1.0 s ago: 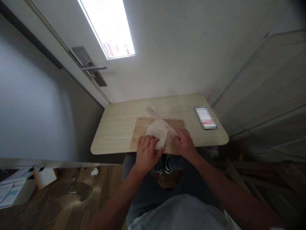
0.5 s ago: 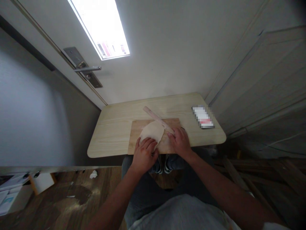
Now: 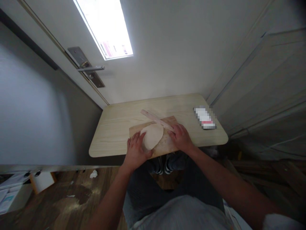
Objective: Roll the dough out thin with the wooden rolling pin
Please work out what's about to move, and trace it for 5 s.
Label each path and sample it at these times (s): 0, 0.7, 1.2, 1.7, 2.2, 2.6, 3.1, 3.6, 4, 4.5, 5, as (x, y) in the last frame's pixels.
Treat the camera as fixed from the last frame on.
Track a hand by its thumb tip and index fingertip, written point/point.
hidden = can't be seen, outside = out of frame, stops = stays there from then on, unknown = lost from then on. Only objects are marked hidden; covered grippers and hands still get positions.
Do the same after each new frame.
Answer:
wooden rolling pin: (159, 121) (158, 120) (158, 130) (155, 133) (154, 130) (155, 127) (155, 126) (156, 126) (157, 125) (157, 124) (158, 121)
flat sheet of dough: (152, 136) (160, 140) (157, 138) stops
left hand: (150, 151)/(145, 134) (160, 156)/(155, 137) (153, 139)/(149, 131) (154, 136)/(155, 130) (154, 132)/(156, 127) (155, 128)/(156, 124) (154, 125)/(155, 121) (154, 125)/(154, 120) (155, 122)/(155, 118) (155, 119)/(155, 116) (155, 115)/(156, 114)
right hand: (168, 131)/(169, 128) (169, 131)/(170, 128) (168, 138)/(169, 133) (167, 126)/(168, 123) (163, 124)/(166, 120) (164, 120)/(168, 116) (162, 118)/(166, 116) (162, 119)/(166, 115) (162, 116)/(166, 114) (162, 112)/(167, 113) (161, 108)/(166, 110)

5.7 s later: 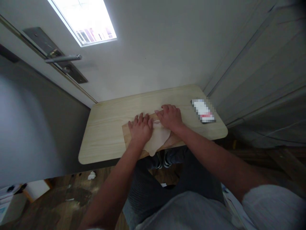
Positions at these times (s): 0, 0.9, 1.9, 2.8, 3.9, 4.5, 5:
wooden rolling pin: (154, 123) (171, 122) (154, 129) (153, 128) (148, 118) stops
flat sheet of dough: (156, 136) (156, 134) (154, 130) (154, 131) (152, 128) stops
left hand: (151, 121)/(149, 115) (161, 147)/(154, 130) (150, 136)/(146, 124) (151, 130)/(146, 122) (145, 117)/(143, 120) (143, 112)/(140, 119) (143, 111)/(139, 118)
right hand: (157, 111)/(162, 108) (162, 120)/(166, 121) (164, 118)/(166, 122) (161, 119)/(161, 114) (150, 110)/(155, 104) (148, 105)/(154, 104) (148, 102)/(155, 105)

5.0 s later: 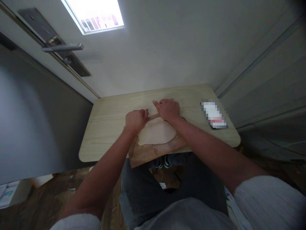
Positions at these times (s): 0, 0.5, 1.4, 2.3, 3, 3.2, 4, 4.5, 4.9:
wooden rolling pin: (152, 118) (152, 129) (146, 131) (144, 125) (144, 122) stops
left hand: (148, 111)/(143, 117) (152, 134)/(149, 128) (142, 126)/(139, 120) (139, 120)/(138, 121) (138, 115)/(137, 120) (138, 114)/(136, 119) (137, 111)/(134, 116) (137, 110)/(134, 112) (139, 114)/(138, 113)
right hand: (154, 101)/(161, 105) (162, 114)/(164, 112) (147, 119)/(149, 112) (143, 113)/(150, 115) (141, 109)/(150, 114) (140, 108)/(150, 113) (139, 103)/(149, 107) (140, 102)/(149, 107) (142, 107)/(151, 107)

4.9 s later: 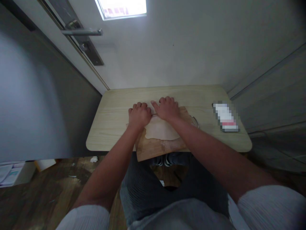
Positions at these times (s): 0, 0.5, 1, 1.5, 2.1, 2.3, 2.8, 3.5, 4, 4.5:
wooden rolling pin: (153, 117) (153, 120) (154, 124) (155, 128) (158, 134) (160, 138) (160, 142) (173, 142) (173, 139) (173, 133)
flat sheet of dough: (160, 127) (159, 126) (158, 128) (158, 129) (162, 129) (165, 132) (166, 133) (169, 131) (166, 130) (171, 131)
left hand: (149, 108)/(147, 107) (152, 112)/(149, 106) (153, 116)/(150, 108) (154, 120)/(151, 112) (156, 131)/(154, 121) (155, 136)/(154, 125) (155, 148)/(154, 135) (168, 146)/(170, 138) (169, 145)/(170, 138) (173, 133)/(171, 125)
right hand: (153, 101)/(161, 103) (154, 107)/(162, 102) (156, 111)/(162, 104) (159, 119)/(164, 108) (158, 137)/(168, 121) (159, 147)/(168, 128) (159, 161)/(168, 139) (187, 144)/(185, 142) (187, 132)/(186, 133) (180, 127)/(181, 120)

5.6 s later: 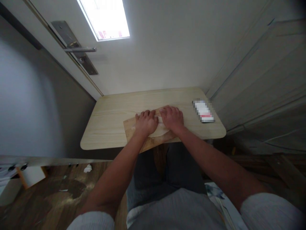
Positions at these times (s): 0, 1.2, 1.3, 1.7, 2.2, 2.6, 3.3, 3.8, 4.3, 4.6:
left hand: (157, 117)/(155, 112) (155, 112)/(152, 111) (155, 111)/(152, 113) (154, 109)/(151, 112) (154, 107)/(151, 112) (154, 106)/(151, 111) (155, 103)/(151, 108) (155, 107)/(153, 108) (156, 110)/(154, 105) (157, 114)/(156, 107)
right hand: (161, 110)/(164, 110) (160, 109)/(164, 105) (160, 108)/(164, 105) (160, 106)/(163, 104) (159, 103)/(164, 106) (158, 101)/(164, 104) (158, 98)/(165, 103) (160, 101)/(166, 102) (160, 105)/(166, 102) (161, 110)/(167, 103)

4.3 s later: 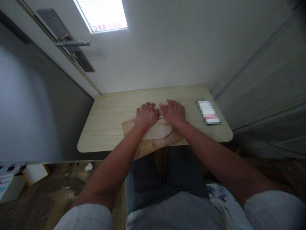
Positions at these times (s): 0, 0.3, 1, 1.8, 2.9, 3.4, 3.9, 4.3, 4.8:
wooden rolling pin: (161, 118) (161, 119) (164, 131) (165, 139) (176, 112) (170, 120) (169, 122) (167, 121) (154, 120)
flat sheet of dough: (157, 127) (158, 128) (157, 129) (154, 130) (155, 127) (153, 132) (150, 132) (155, 130) (160, 138)
left hand: (157, 111)/(155, 105) (158, 115)/(157, 108) (162, 126)/(159, 116) (163, 140)/(161, 127) (153, 125)/(151, 114) (153, 121)/(151, 119) (145, 121)/(145, 123) (146, 124)/(147, 123) (152, 135)/(152, 133)
right hand: (162, 105)/(168, 101) (163, 111)/(169, 103) (166, 123)/(171, 115) (168, 138)/(173, 126) (182, 130)/(181, 128) (177, 136)/(178, 132) (176, 138)/(178, 135) (175, 135)/(178, 132) (162, 128)/(165, 124)

